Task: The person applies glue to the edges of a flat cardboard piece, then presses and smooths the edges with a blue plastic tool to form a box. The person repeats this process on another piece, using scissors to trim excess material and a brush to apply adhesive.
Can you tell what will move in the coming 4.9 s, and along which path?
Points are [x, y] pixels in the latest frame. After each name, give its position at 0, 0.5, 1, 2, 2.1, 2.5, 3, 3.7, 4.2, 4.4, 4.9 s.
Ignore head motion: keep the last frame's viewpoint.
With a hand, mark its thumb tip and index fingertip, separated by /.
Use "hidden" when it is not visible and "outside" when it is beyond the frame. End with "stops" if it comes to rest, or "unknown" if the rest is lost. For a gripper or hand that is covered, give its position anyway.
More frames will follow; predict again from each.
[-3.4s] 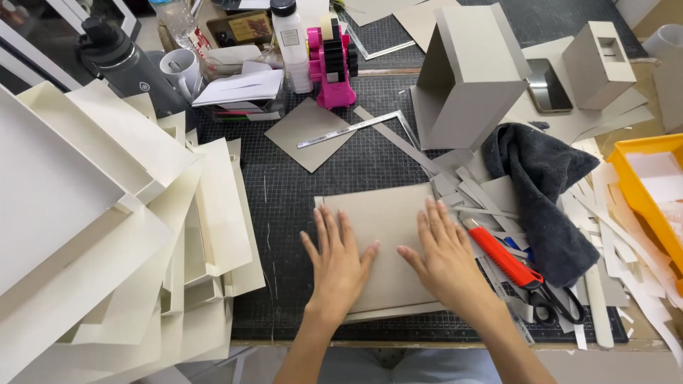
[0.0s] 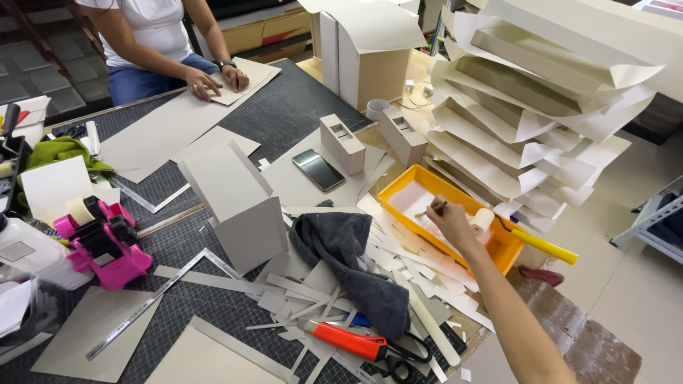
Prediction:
square cardboard panel with grey paper flaps: [219, 365] outside outside outside outside outside outside outside stops
long-handled glue brush: [429, 211] [469, 221] [492, 229] outside outside outside [339, 354] [351, 335] outside outside outside
right hand: [420, 211]/[429, 214] [457, 225]/[464, 228] [483, 227]/[490, 237] outside outside outside [308, 351]/[310, 353] [324, 331]/[325, 336] outside outside outside

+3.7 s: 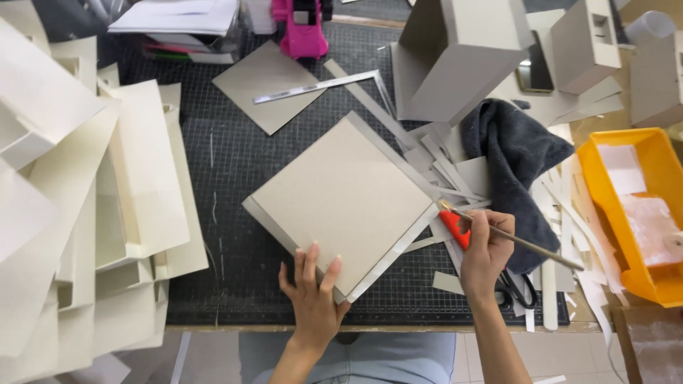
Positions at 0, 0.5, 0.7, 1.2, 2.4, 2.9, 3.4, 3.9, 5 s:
long-handled glue brush: [510, 237] [430, 335] [416, 348] [417, 344] [450, 274] [438, 303] [484, 235] [507, 238] [493, 220]
right hand: [482, 215]/[478, 220] [392, 309]/[393, 310] [383, 324]/[382, 321] [378, 320]/[377, 314] [410, 268]/[407, 277] [395, 305]/[392, 313] [446, 226]/[442, 231] [474, 216]/[471, 219] [475, 211]/[469, 220]

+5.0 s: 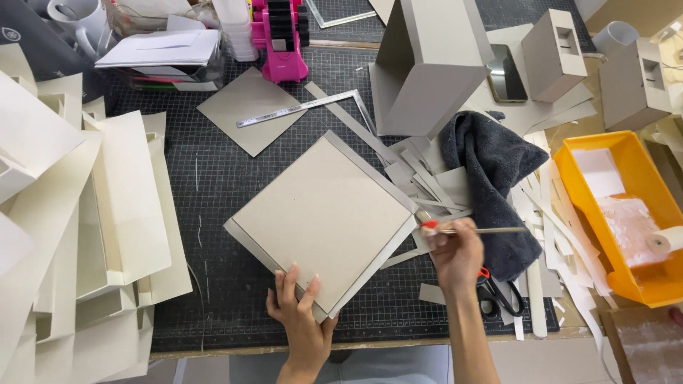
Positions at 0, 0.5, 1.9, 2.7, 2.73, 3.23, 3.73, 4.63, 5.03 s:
square cardboard panel with grey paper flaps: [321, 224] [328, 222] [322, 225] [320, 220] [318, 221] [312, 228] [299, 249] [309, 255] [308, 248]
long-handled glue brush: [472, 229] [459, 258] [475, 238] [543, 321] [587, 323] [668, 281] stops
blue plastic squeegee: [466, 243] [466, 243] hidden hidden hidden hidden [482, 218] [426, 232] [376, 189]
dark grey cloth: [492, 183] [492, 183] [492, 183] [492, 183] [492, 183] [492, 183] [505, 173] stops
left hand: [336, 309]/[317, 281] [336, 318]/[321, 280] [333, 321]/[318, 283] [325, 319]/[320, 285] [322, 321]/[310, 284] [281, 276]/[287, 271] unknown
right hand: [454, 222]/[448, 231] [422, 244]/[420, 258] [458, 223]/[456, 234] [479, 292]/[465, 298] [520, 286]/[511, 291] [566, 271]/[558, 249] [481, 231]/[489, 209] [432, 225]/[432, 217] [376, 193]/[383, 164]

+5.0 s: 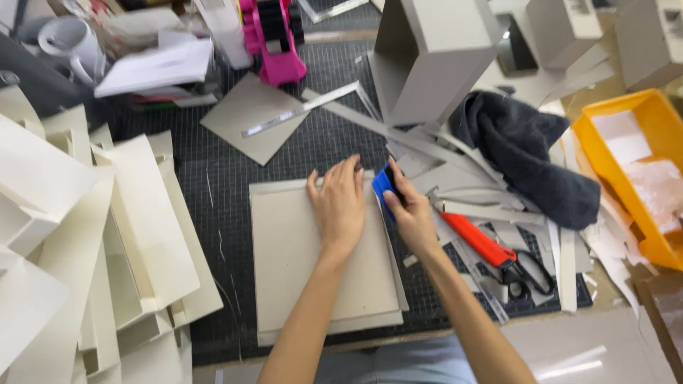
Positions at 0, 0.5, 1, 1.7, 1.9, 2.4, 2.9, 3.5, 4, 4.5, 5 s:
square cardboard panel with grey paper flaps: [323, 256] [322, 256] [327, 261] [329, 261] [332, 258] [340, 262] [345, 262] [343, 261] [342, 250] [340, 253] [340, 255]
blue plastic squeegee: [385, 192] [397, 297] [401, 299] [402, 179] [381, 169] [385, 192] [387, 198] [391, 232] [397, 246] [394, 273] [397, 293]
left hand: [359, 173]/[359, 161] [363, 176]/[360, 160] [363, 179]/[357, 161] [345, 191]/[333, 144] [359, 197]/[342, 145] [392, 220]/[357, 148] [358, 215]/[336, 142] [389, 185]/[337, 135] [383, 182]/[341, 132] [384, 182]/[350, 134] [377, 182]/[363, 138]
right hand: [386, 198]/[390, 167] [401, 297]/[393, 260] [409, 294]/[402, 263] [391, 181]/[397, 152] [384, 179]/[388, 150] [387, 195]/[385, 166] [390, 209]/[387, 181] [395, 243]/[392, 217] [400, 272]/[394, 241] [400, 292]/[394, 267] [408, 289]/[398, 271]

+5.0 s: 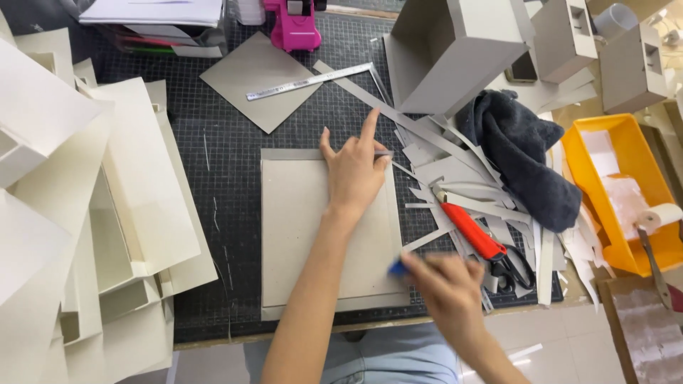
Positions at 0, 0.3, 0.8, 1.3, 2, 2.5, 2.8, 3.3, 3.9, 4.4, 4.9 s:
blue plastic squeegee: [398, 268] [397, 182] [387, 154] [395, 161] [384, 153] [382, 156] [376, 155] [393, 207] [397, 252] [413, 298] [425, 299]
left hand: [385, 158]/[377, 112] [371, 157]/[372, 106] [365, 167]/[372, 108] [364, 165]/[366, 105] [366, 162]/[363, 104] [367, 165]/[367, 106] [367, 164]/[364, 103] [366, 158]/[358, 100] [394, 162]/[362, 100] stops
right hand: [408, 265]/[403, 246] [403, 189]/[400, 174] [393, 153]/[390, 144] [404, 160]/[400, 151] [396, 158]/[390, 150] [389, 157]/[386, 147] [381, 156]/[375, 147] [402, 210]/[394, 188] [401, 269]/[397, 251] [425, 300]/[413, 301] [432, 312]/[407, 314]

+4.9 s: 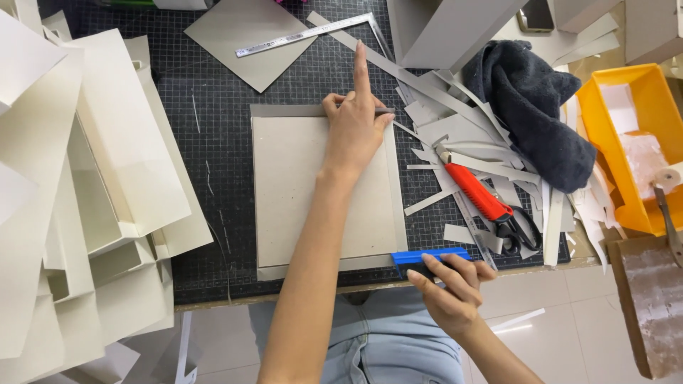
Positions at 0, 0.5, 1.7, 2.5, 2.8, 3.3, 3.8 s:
blue plastic squeegee: [429, 260] [416, 237] [434, 266] [420, 261] [361, 265] [397, 248] [400, 245]
right hand: [436, 273]/[410, 275] [413, 245]/[419, 225] [429, 270]/[416, 276] [423, 273]/[399, 274] [388, 256]/[373, 257] [416, 223]/[398, 241] [417, 230]/[401, 240]

